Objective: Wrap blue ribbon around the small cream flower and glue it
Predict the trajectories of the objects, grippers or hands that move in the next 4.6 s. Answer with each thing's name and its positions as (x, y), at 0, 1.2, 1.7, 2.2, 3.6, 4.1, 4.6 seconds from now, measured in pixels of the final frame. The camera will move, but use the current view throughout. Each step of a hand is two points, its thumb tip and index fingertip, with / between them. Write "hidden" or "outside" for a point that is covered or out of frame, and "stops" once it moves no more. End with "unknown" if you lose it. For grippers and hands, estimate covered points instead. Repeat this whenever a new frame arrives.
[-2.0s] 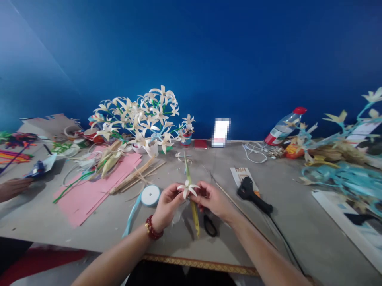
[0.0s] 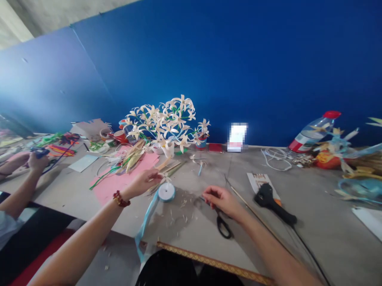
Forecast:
small cream flower: (164, 176) (156, 188) (172, 182) (169, 180) (171, 177) (172, 177) (167, 177)
light blue ribbon strand: (143, 228) (172, 240) (185, 252) (201, 268) (190, 250) (214, 275) outside
left hand: (162, 178)/(162, 179) (158, 195)/(158, 198) (171, 185)/(170, 185) (171, 183)/(169, 182) (172, 182)/(169, 181) (171, 180)/(170, 181) (168, 179)/(165, 178)
right hand: (202, 193)/(205, 196) (160, 263)/(160, 237) unknown

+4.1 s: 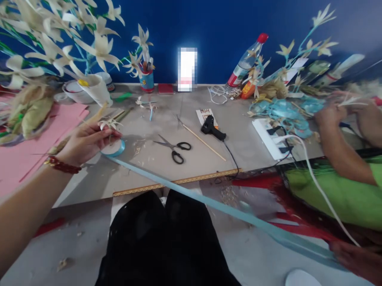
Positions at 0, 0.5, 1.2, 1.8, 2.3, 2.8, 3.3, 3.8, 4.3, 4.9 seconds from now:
small cream flower: (110, 126) (96, 123) (121, 154) (112, 175) (105, 192) (144, 126) (154, 121) (166, 130) (154, 116) (156, 118)
light blue ribbon strand: (172, 191) (194, 196) (162, 153) (144, 171) (168, 158) (160, 170) (162, 167) (164, 164) (152, 159) (151, 160)
black hot glue gun: (211, 129) (211, 129) (211, 129) (211, 129) (211, 129) (211, 129) (211, 129) (211, 129) (210, 126) (217, 115)
left hand: (111, 130)/(108, 131) (99, 127)/(95, 126) (118, 158)/(122, 160) unknown

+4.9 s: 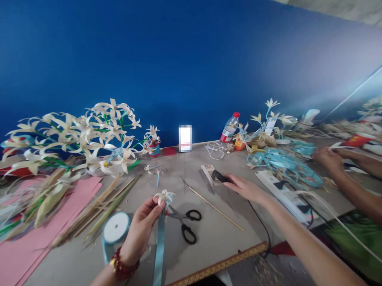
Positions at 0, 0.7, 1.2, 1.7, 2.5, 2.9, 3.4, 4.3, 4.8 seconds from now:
small cream flower: (164, 197) (159, 193) (158, 193) (160, 195) (160, 195) (161, 194) (160, 194) (160, 198) (159, 202)
black hot glue gun: (220, 177) (216, 194) (182, 208) (181, 209) (182, 210) (182, 211) (182, 211) (223, 187) (222, 190)
left hand: (164, 202)/(163, 203) (160, 199)/(160, 201) (158, 199)/(157, 201) (161, 201)/(160, 203) (160, 201)/(160, 203) (161, 201)/(160, 203) (160, 201)/(159, 203) (160, 205)/(158, 209) (161, 209)/(160, 211)
right hand: (225, 183)/(222, 179) (209, 200)/(204, 201) (182, 215)/(179, 210) (181, 214)/(180, 212) (182, 216)/(182, 214) (182, 216)/(183, 215) (183, 217)/(183, 216) (228, 192)/(226, 186) (168, 207)/(167, 207)

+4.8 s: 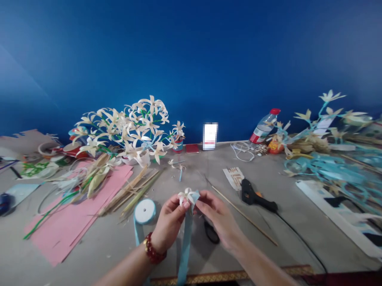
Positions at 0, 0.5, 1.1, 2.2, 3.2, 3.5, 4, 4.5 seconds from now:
small cream flower: (187, 195) (178, 186) (182, 185) (191, 193) stops
light blue ribbon strand: (186, 240) (197, 204) (212, 235) (205, 234) (204, 234) (203, 235) (203, 235) (199, 235)
left hand: (188, 202)/(187, 204) (181, 191)/(179, 194) (185, 193)/(183, 193) (193, 201)/(191, 201) (193, 203)/(192, 203) (192, 203)/(192, 202) (193, 204)/(192, 204) (192, 202)/(191, 201)
right hand: (196, 201)/(193, 201) (208, 188)/(208, 188) (193, 197)/(194, 200) (192, 195)/(196, 199) (192, 197)/(197, 198) stops

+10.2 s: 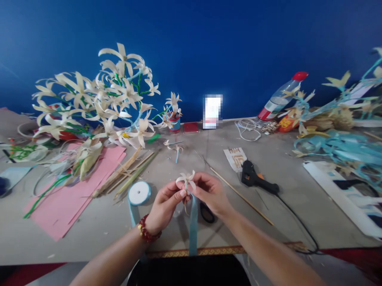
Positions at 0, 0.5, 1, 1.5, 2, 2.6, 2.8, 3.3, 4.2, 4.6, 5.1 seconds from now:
light blue ribbon strand: (193, 224) (194, 224) (189, 222) (186, 222) (189, 222) (189, 222) (189, 223) (187, 224) stops

